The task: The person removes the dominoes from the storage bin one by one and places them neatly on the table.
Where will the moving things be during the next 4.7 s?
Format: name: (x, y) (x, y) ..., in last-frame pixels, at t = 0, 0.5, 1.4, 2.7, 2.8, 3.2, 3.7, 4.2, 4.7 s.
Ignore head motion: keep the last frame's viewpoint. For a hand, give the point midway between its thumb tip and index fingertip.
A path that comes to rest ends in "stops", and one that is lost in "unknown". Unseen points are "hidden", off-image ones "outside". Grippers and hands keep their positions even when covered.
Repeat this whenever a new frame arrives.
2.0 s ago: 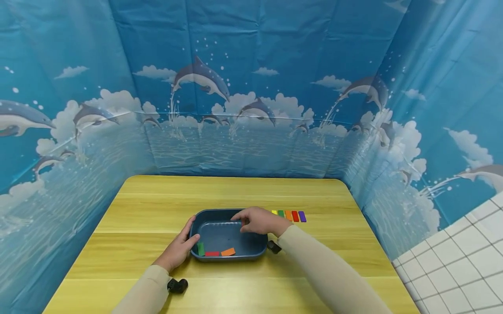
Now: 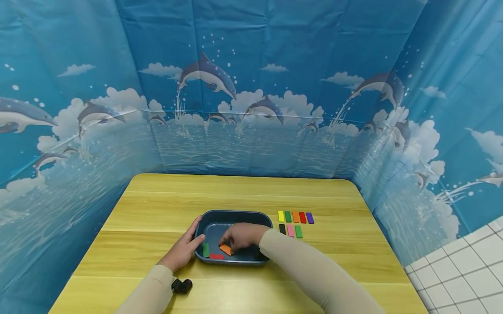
orange domino: (226, 249) (225, 246) (249, 218) (309, 232) stops
right hand: (232, 249) (234, 246) (258, 218) (317, 233) (317, 233) (316, 233) (316, 233) (315, 233) (307, 217)

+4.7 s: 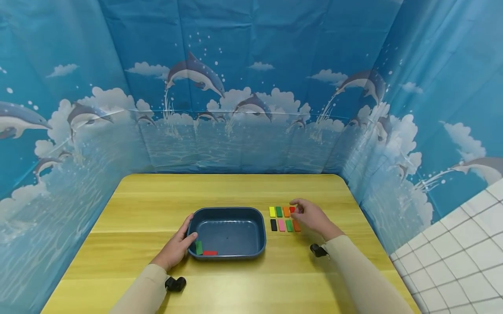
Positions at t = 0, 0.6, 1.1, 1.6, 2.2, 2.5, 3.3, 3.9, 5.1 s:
dark green domino: (199, 248) (199, 248) (199, 248) (199, 246) (203, 239) (209, 231) (278, 204) (312, 223) (305, 226)
right hand: (296, 211) (220, 226) (205, 243) (205, 245) (212, 240) (218, 231) (286, 204) (322, 222) (313, 227)

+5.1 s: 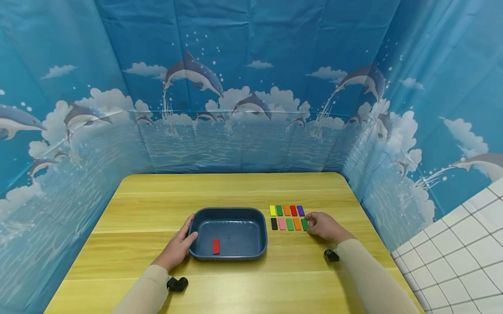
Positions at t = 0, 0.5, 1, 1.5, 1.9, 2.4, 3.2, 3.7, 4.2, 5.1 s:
red domino: (216, 247) (216, 247) (216, 247) (211, 248) (206, 248) (206, 243) (216, 223) (255, 207) (274, 231) (275, 240)
right hand: (314, 225) (298, 214) (236, 235) (228, 246) (223, 249) (216, 244) (227, 224) (267, 209) (286, 233) (287, 241)

